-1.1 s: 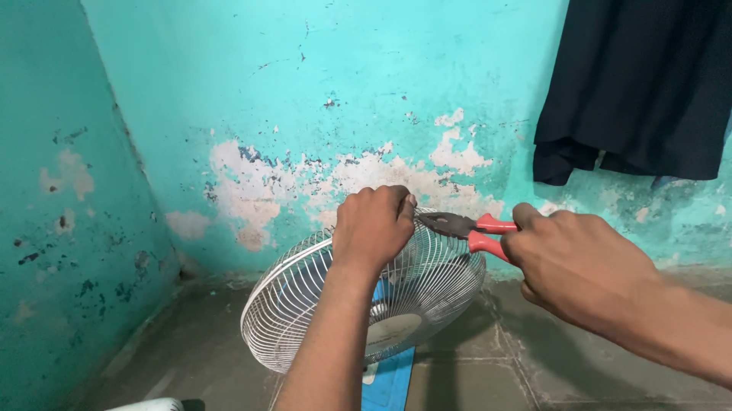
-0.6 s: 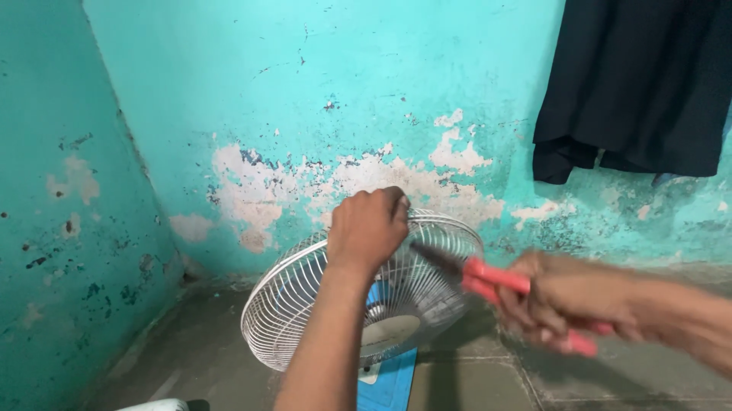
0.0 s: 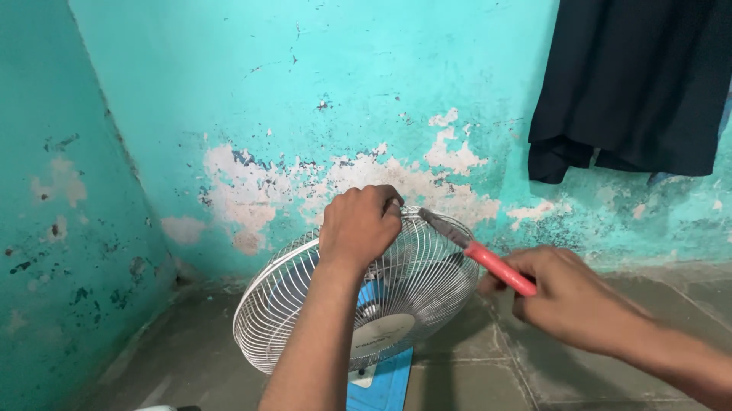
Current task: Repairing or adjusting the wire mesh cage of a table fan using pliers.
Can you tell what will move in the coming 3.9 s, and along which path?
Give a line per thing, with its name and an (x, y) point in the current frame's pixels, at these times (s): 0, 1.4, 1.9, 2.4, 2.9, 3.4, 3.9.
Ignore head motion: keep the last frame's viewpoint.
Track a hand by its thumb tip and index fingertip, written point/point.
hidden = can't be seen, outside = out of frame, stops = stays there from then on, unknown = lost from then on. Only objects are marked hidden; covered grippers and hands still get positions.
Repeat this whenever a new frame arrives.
red-handled pliers: (478, 253) (478, 219) (474, 221) (476, 218) (478, 223) (478, 234) (466, 259)
right hand: (517, 307)/(494, 295) (529, 244)/(490, 212) (516, 239)/(473, 210) (531, 234)/(496, 214) (519, 245)/(506, 239) (525, 270)/(527, 272) (520, 317)/(515, 299)

